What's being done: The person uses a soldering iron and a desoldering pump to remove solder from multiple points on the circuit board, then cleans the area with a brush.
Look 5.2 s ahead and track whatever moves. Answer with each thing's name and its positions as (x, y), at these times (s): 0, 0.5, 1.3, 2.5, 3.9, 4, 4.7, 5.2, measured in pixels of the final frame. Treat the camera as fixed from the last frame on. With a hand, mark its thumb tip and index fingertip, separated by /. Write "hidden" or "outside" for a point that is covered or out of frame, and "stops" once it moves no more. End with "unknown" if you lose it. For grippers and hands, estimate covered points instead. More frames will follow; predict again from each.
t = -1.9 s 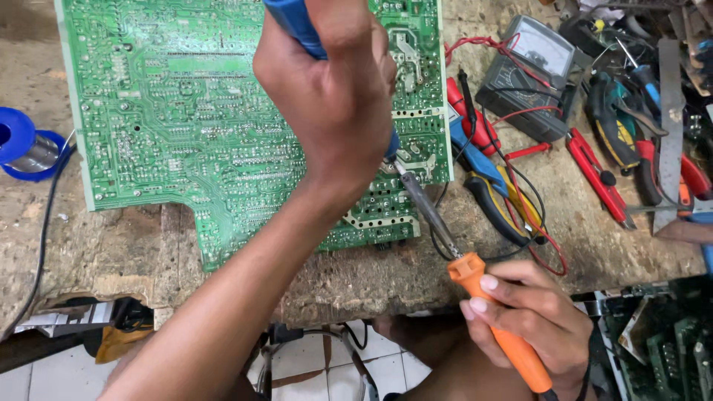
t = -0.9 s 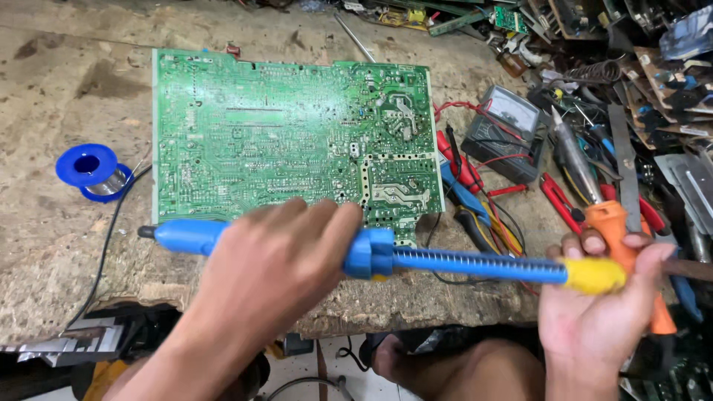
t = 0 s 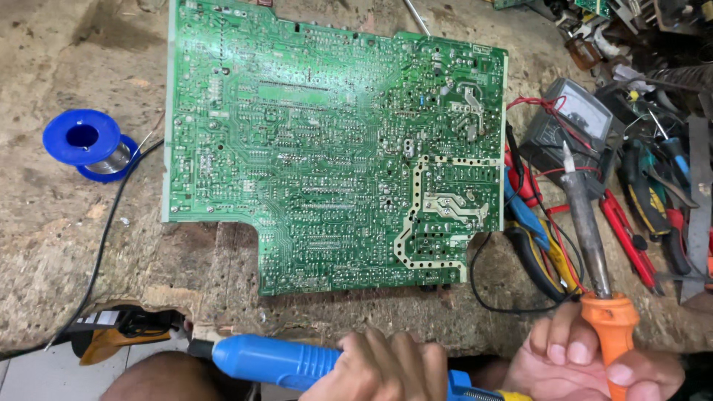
orange-handled soldering iron: (609, 314) (607, 324) (671, 351) outside (583, 259) (580, 265) (546, 321) (565, 305)
blue desoldering pump: (407, 379) (403, 372) (410, 377) (426, 268) (341, 127) (342, 127) (354, 129) (349, 134)
left hand: (415, 332)/(405, 373) (409, 331)/(397, 364) (433, 355)/(416, 378) (440, 286)/(410, 248) (403, 157)/(333, 173) (405, 155)/(329, 177) (417, 158)/(357, 162) (418, 168)/(348, 172)
right hand: (650, 393)/(615, 382) outside/(616, 395) outside outside (614, 272)/(618, 270) (610, 281)/(622, 278) (555, 360)/(558, 350) (589, 340)/(599, 332)

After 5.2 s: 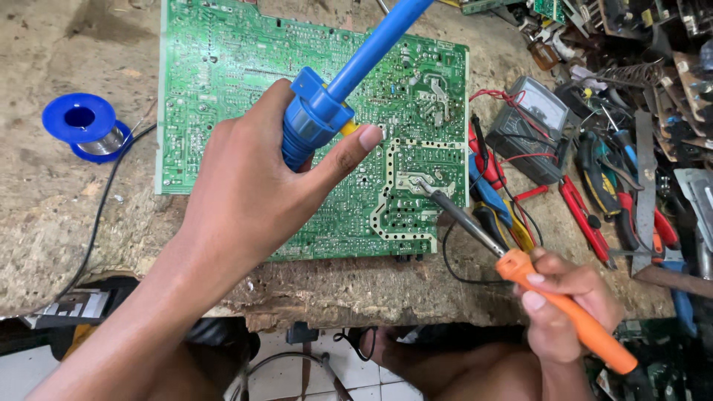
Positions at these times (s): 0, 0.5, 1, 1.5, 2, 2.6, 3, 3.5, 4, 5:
orange-handled soldering iron: (516, 267) (527, 257) (525, 260) (530, 249) (533, 251) (515, 264) (520, 265) (523, 264) (521, 264) (704, 181)
blue desoldering pump: (319, 108) (269, 90) (278, 87) (287, 104) (303, 91) hidden hidden (589, 32) (556, 54) (314, 56)
left hand: (377, 135)/(320, 144) (355, 122)/(290, 142) (352, 121)/(294, 139) (354, 127)/(290, 144) (365, 125)/(302, 140) (420, 73)/(353, 110) outside/(479, 57) (513, 22)/(463, 50) (497, 30)/(453, 60) (298, 95)/(252, 84)
right hand: (535, 295)/(544, 288) (557, 281)/(561, 275) (552, 279)/(568, 279) (558, 261)/(567, 269) (559, 266)/(566, 262) (532, 292)/(540, 288) (528, 297)/(530, 293) (531, 292)/(535, 290) (530, 292)/(534, 288) outside

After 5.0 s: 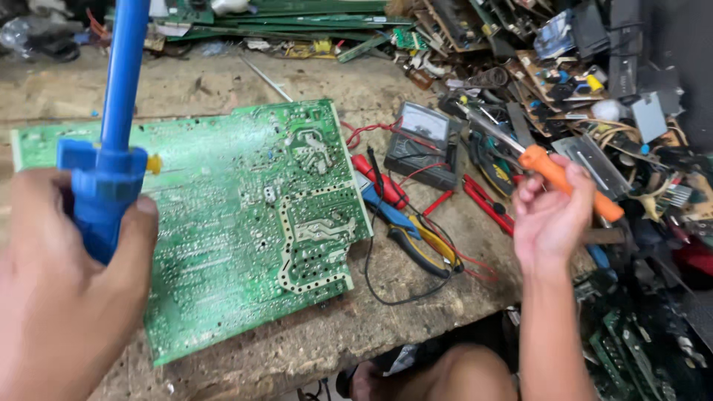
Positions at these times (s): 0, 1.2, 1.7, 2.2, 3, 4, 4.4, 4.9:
orange-handled soldering iron: (536, 159) (550, 68) (516, 89) stops
blue desoldering pump: (106, 178) outside outside outside outside stops
large green and brown circuit board: (206, 223) (206, 223) (206, 223) (206, 223) (203, 213) (239, 193) (169, 173) (158, 171)
left hand: (140, 198)/(91, 201) outside outside outside (249, 306)/(255, 301) (241, 203)/(201, 206) (241, 117)/(209, 100) (279, 104)/(203, 73)
right hand: (573, 168)/(554, 162) (580, 48)/(561, 58) (524, 87)/(506, 95) (359, 250)/(357, 198) (357, 220)/(365, 196) (403, 155)/(389, 139) (323, 178)/(333, 176) (296, 152)/(330, 182)

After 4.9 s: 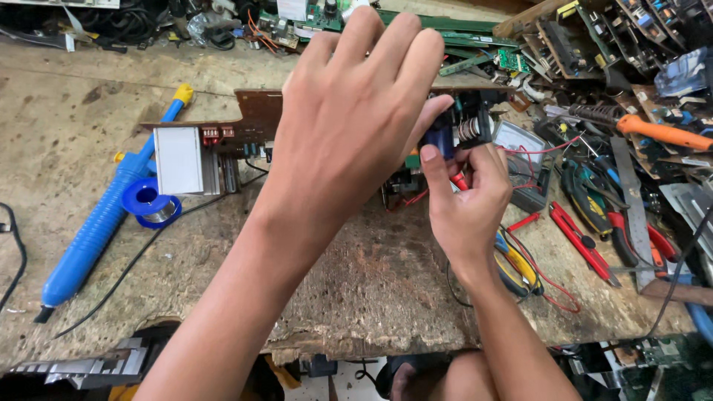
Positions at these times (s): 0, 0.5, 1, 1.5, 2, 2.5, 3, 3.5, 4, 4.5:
large green and brown circuit board: (323, 145) (321, 142) (319, 143) (312, 133) (320, 146) (329, 116) (347, 118) (349, 113) (342, 112) (342, 111)
left hand: (442, 104)/(411, 72) (439, 103)/(409, 67) (436, 104)/(408, 73) (443, 97)/(404, 59) (453, 125)/(424, 58) (478, 58)/(418, 26) (487, 49)/(441, 19) (478, 38)/(427, 34) (467, 36)/(433, 24) (461, 36)/(441, 15)
right hand: (430, 147)/(450, 179) (430, 151)/(450, 175) (431, 143)/(446, 172) (430, 145)/(444, 139) (430, 148)/(451, 184) (417, 125)/(458, 167) (437, 118)/(468, 146) (457, 130)/(444, 87) (440, 119)/(444, 90) (443, 122)/(441, 100)

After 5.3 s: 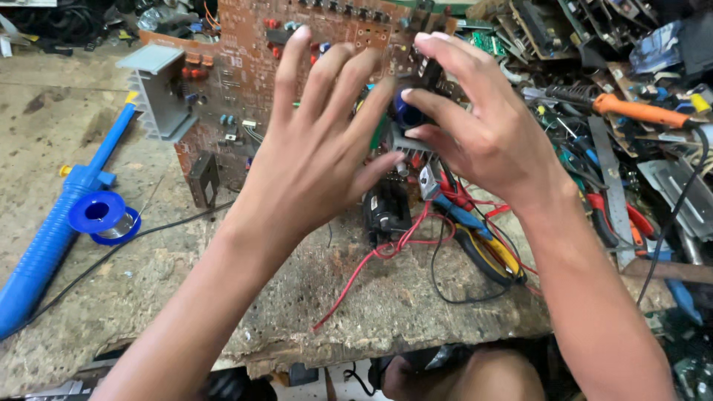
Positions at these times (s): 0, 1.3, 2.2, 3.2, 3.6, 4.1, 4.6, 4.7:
large green and brown circuit board: (306, 117) (331, 208) (325, 208) (319, 207) stops
left hand: (402, 160)/(386, 75) (384, 298)/(348, 215) (367, 318)/(352, 254) (354, 267)/(354, 262) (351, 307)/(356, 249) (359, 313)/(356, 253) (353, 333)/(355, 252) (354, 334)/(354, 253)
right hand: (408, 136)/(406, 89) (375, 247)/(396, 224) (371, 261)/(376, 243) (381, 258)/(371, 247) (380, 265)/(375, 246) (379, 259)/(372, 248) (377, 266)/(374, 245) (379, 267)/(376, 246)

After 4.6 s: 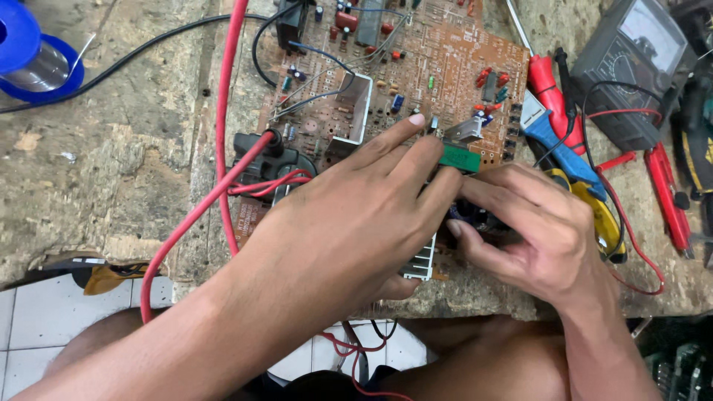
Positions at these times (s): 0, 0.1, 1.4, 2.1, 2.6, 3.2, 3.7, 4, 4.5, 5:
large green and brown circuit board: (381, 114) (380, 113) (388, 114) (394, 117) (392, 119) (388, 121) (386, 122) (400, 123) (422, 126) (447, 127)
left hand: (396, 295)/(433, 194) (398, 296)/(431, 195) (394, 290)/(434, 200) (389, 304)/(441, 207) (391, 293)/(435, 204) (393, 301)/(428, 199) (396, 292)/(433, 207) (491, 266)/(468, 195) (491, 218)/(478, 195) (489, 236)/(482, 198)
right hand: (453, 217)/(457, 186) (455, 219)/(460, 187) (453, 228)/(450, 193) (457, 217)/(458, 190) (455, 229)/(452, 197) (454, 224)/(457, 197) (488, 232)/(498, 202) (494, 237)/(499, 200) (510, 238)/(506, 214) (530, 245)/(531, 211)

